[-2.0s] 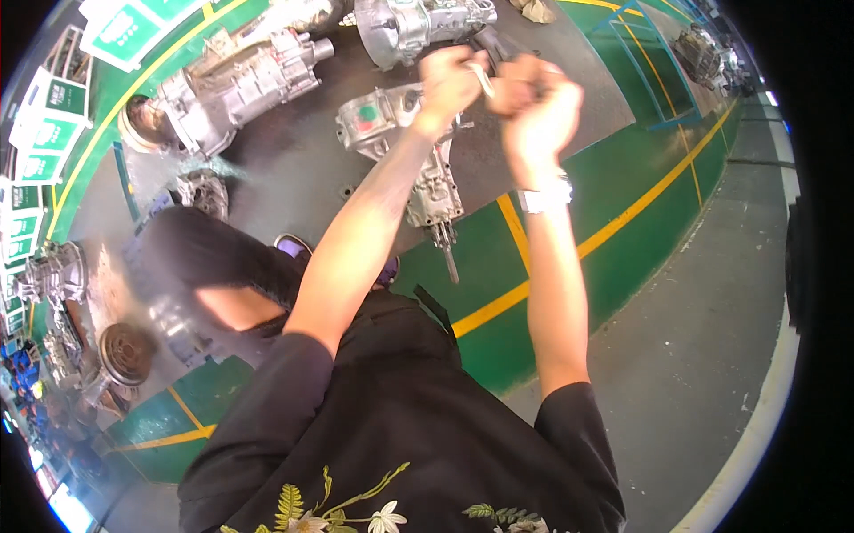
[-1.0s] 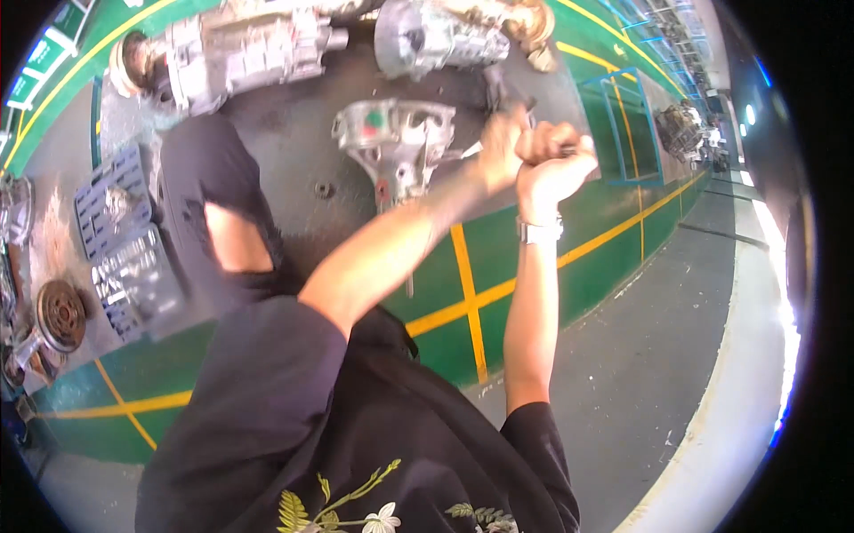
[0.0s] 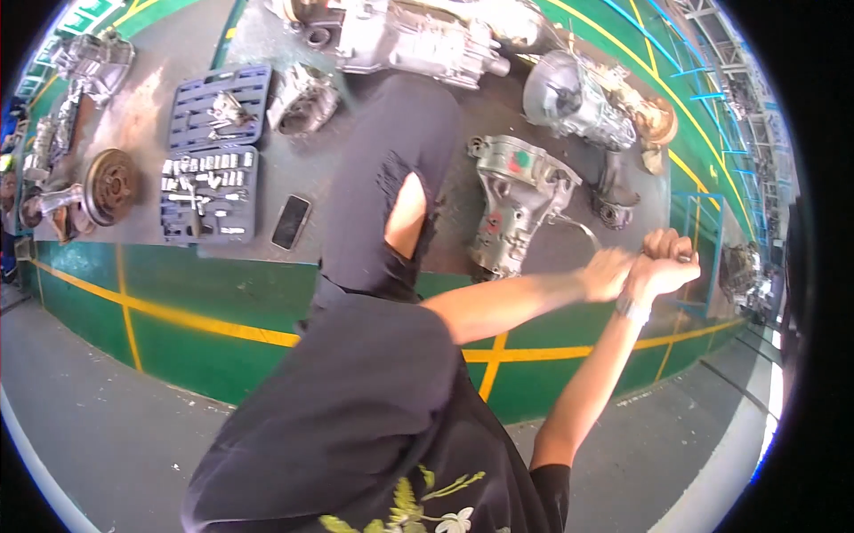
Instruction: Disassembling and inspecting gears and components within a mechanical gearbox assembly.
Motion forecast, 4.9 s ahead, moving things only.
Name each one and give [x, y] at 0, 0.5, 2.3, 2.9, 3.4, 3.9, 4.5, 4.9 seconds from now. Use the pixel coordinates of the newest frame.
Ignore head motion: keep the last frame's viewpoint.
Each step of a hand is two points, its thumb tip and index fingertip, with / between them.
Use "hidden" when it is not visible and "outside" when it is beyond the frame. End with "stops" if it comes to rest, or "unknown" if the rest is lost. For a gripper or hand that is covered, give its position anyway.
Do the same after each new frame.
chrome speed handle wrench: [595, 248] [635, 244] [600, 224] [614, 251] [628, 231] [600, 291] [562, 353] [531, 389]
short chrome socket: hidden hidden hidden hidden hidden hidden [573, 317] [528, 357]
left hand: [617, 247]/[621, 239] [624, 244]/[620, 242] [590, 187]/[586, 190] [606, 247]/[596, 246] [595, 245]/[594, 242] [543, 275]/[570, 268] [541, 207]/[542, 192] [551, 211]/[556, 199]
right hand: [693, 245]/[672, 257] [697, 290]/[677, 298] [701, 271]/[674, 255] [684, 254]/[661, 247] [672, 229]/[648, 220] [663, 279]/[639, 275] [602, 388]/[582, 387] [573, 412]/[550, 416]

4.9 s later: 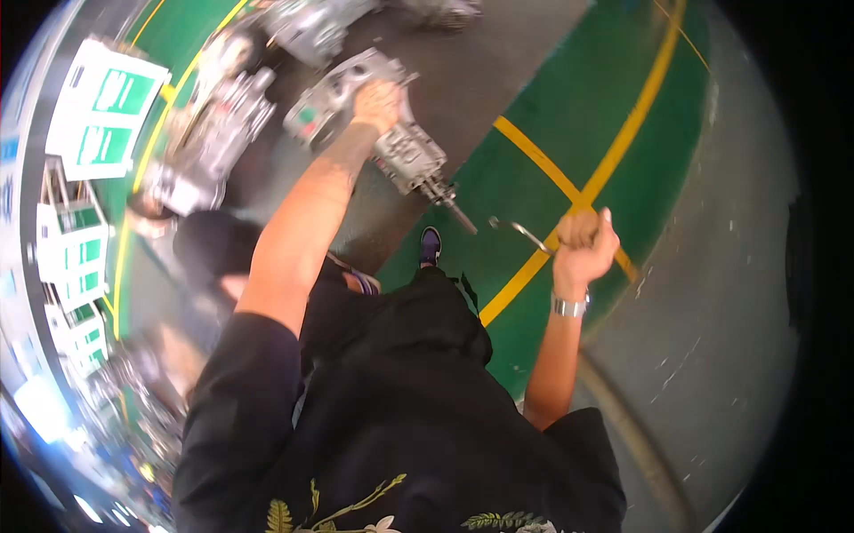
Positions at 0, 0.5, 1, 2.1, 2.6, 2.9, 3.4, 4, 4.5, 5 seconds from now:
chrome speed handle wrench: [538, 243] [475, 234] [519, 224] [547, 238] [528, 148] [538, 138] [559, 119] [532, 137] [534, 155] [513, 192]
short chrome socket: [495, 223] [372, 226] [441, 195] [436, 188] [320, 250] [284, 272] [233, 304] hidden hidden hidden
left hand: [399, 96]/[393, 84] [230, 184]/[226, 170] [399, 103]/[397, 97] [452, 173]/[450, 192] [364, 158]/[350, 184] [113, 281]/[114, 273] [225, 308]/[227, 300] [261, 333]/[257, 334] [295, 365]/[287, 366] [289, 351]/[286, 350]
right hand: [611, 211]/[595, 242] [706, 213]/[677, 287] [711, 259]/[668, 306] [716, 267]/[695, 297] [738, 120]/[736, 150] unknown

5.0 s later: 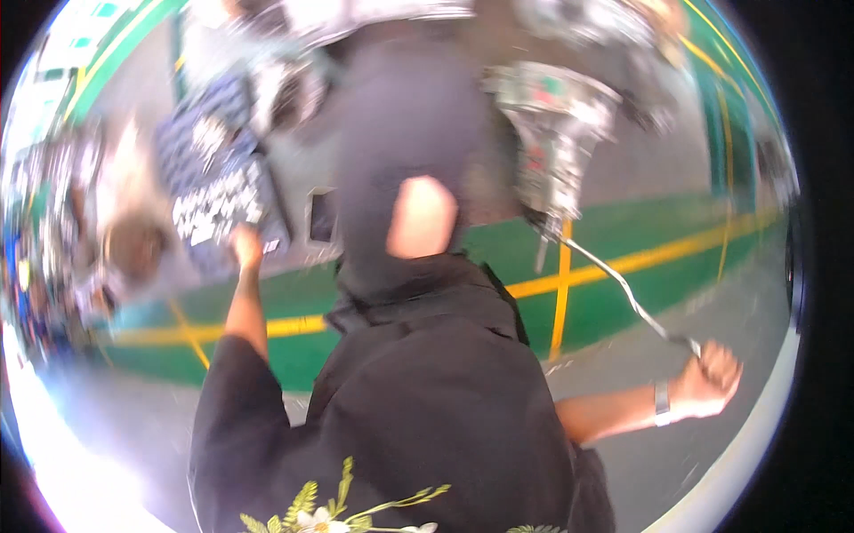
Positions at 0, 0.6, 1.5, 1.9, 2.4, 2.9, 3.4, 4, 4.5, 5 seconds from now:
chrome speed handle wrench: [627, 290] [639, 338] [578, 376] [671, 348] [707, 243] [662, 169] [682, 175] [656, 178] [667, 194] [627, 180]
small steel socket: hidden hidden hidden [575, 117] [578, 131] [635, 151] [619, 151] [603, 151] [618, 147] [569, 143]
left hand: [253, 234]/[249, 231] [161, 88]/[162, 86] [575, 121]/[578, 114] [573, 128]/[584, 120] [577, 139]/[587, 127] [675, 213]/[671, 199] [664, 156]/[656, 168] [682, 201]/[676, 198] [685, 243]/[683, 237] [657, 213]/[651, 214]
right hand: [726, 358]/[722, 358] [697, 412]/[673, 424] [597, 433]/[577, 441] [681, 410]/[657, 410] [750, 259]/[725, 270] [773, 195]/[745, 215] [766, 212]/[743, 220] [759, 218]/[737, 221] [787, 269]/[764, 270] [756, 196]/[733, 209]

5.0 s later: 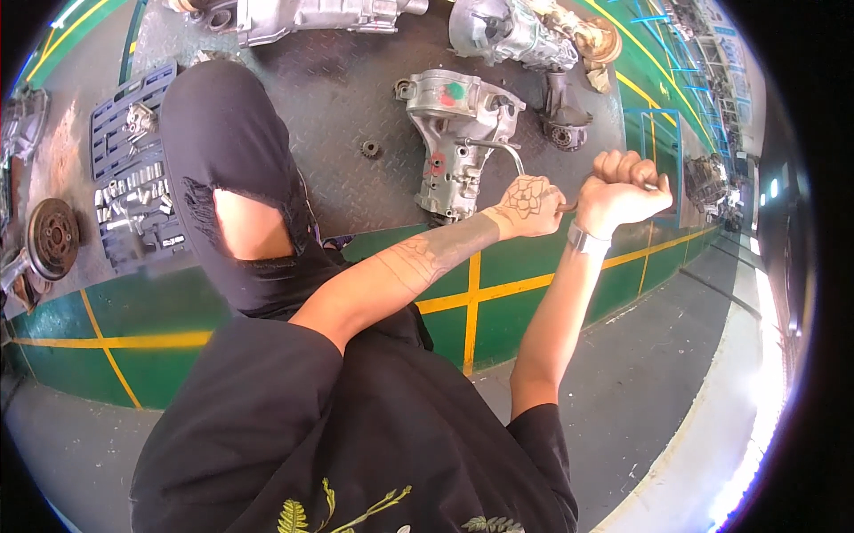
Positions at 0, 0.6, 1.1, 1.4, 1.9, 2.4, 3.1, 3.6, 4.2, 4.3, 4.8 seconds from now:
chrome speed handle wrench: [522, 175] [518, 186] [522, 184] [575, 164] [644, 120] [734, 199] [645, 198] [603, 270] [542, 370] [538, 374] [543, 360]
left hand: [558, 210]/[552, 211] [551, 232]/[546, 230] [550, 234]/[546, 232] [543, 163]/[536, 161] [547, 128]/[508, 102] [140, 191]/[138, 199] [145, 149]/[139, 144] [82, 141]/[81, 142] [454, 193]/[456, 190] [451, 199]/[453, 195] [443, 200]/[458, 197]
right hand: [664, 173]/[638, 188] [660, 201]/[636, 218] [666, 214]/[637, 226] [671, 157]/[648, 173] [764, 279]/[745, 292] [757, 293]/[737, 305] [761, 240]/[761, 226] [699, 357]/[683, 360] [585, 459]/[564, 465] [578, 461]/[557, 467] [585, 454]/[562, 458]

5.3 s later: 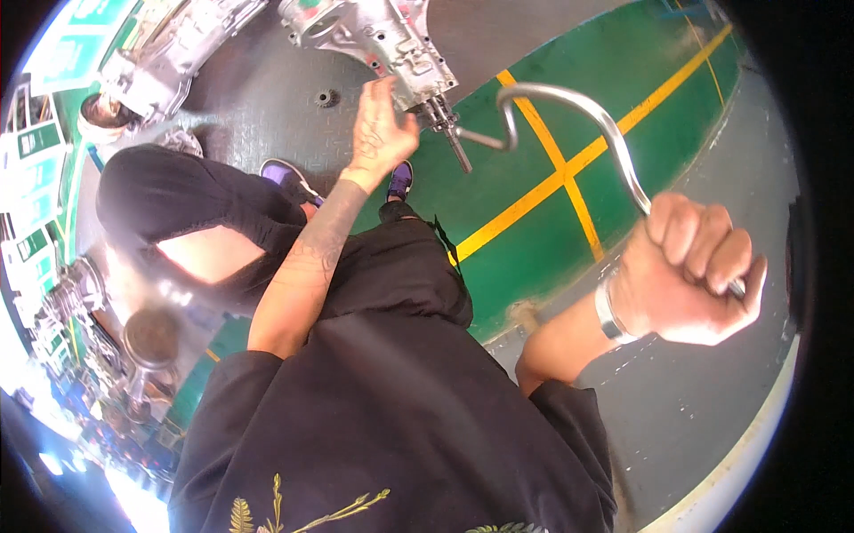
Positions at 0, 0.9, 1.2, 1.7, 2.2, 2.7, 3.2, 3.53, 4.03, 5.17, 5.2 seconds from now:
chrome speed handle wrench: [547, 92] [459, 25] [446, 36] [435, 38] [467, 45] [470, 59] [499, 65] [511, 148] [529, 232] [471, 34] [460, 30]
shiny chrome socket: hidden hidden hidden hidden hidden hidden [106, 218] [221, 88] [438, 113] hidden hidden
left hand: [412, 112]/[396, 78] [460, 97]/[444, 76] [137, 259]/[137, 246] [221, 249]/[212, 256] [202, 250]/[205, 244] [151, 185]/[154, 178] [121, 184]/[129, 167] [261, 98]/[245, 72] [428, 106]/[426, 91] stops
right hand: [763, 265]/[713, 288] [673, 69]/[652, 105] [668, 52]/[638, 92] [646, 16]/[633, 69] [690, 99]/[661, 133] [667, 161]/[633, 181] [669, 188]/[638, 204] [635, 247]/[596, 267] [599, 318]/[566, 331] [689, 122]/[629, 158] [689, 113]/[631, 151]

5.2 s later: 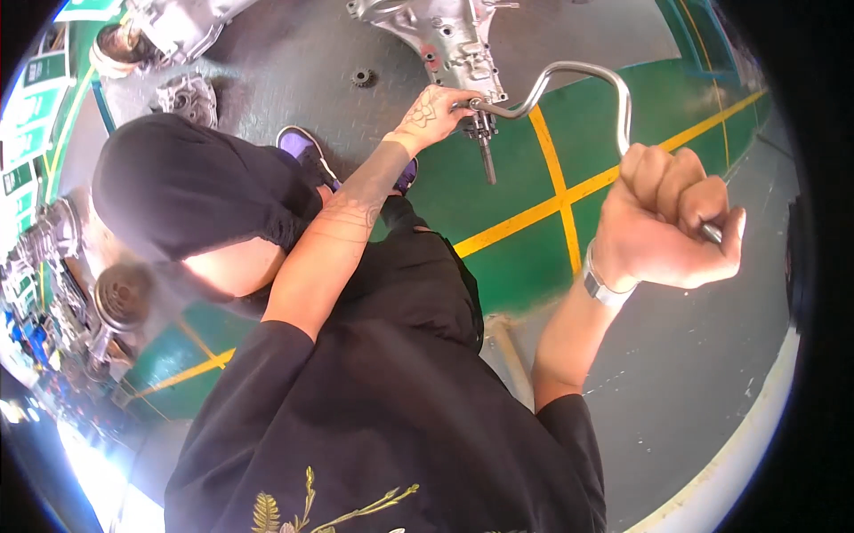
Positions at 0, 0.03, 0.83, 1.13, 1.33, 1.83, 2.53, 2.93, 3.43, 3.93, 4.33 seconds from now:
chrome speed handle wrench: [576, 67] [567, 59] [623, 94] [586, 84] [582, 97] [562, 100] [560, 109] [526, 117] [559, 63] [567, 65] [524, 155]
chrome hex socket: [470, 104] [466, 101] [510, 121] [484, 111] [467, 103] [438, 92] [453, 97] [463, 100] [430, 86] [442, 87] [450, 88]
left hand: [462, 110]/[475, 93] [463, 111]/[475, 94] [301, 77]/[280, 69] [614, 84]/[603, 54] [602, 95]/[589, 79] [606, 128]/[606, 111] [563, 135]/[558, 142] [590, 141]/[580, 124] [567, 135]/[562, 128] [563, 145]/[564, 137] [550, 208]/[566, 193]
right hand: [735, 210]/[682, 222] [738, 205]/[686, 218] [751, 164]/[730, 214] [738, 155]/[713, 209] [753, 207]/[716, 245] [708, 170]/[660, 201] [731, 168]/[698, 195] [700, 150]/[671, 186] [679, 141]/[646, 180] [688, 158]/[656, 202] [719, 158]/[691, 189]

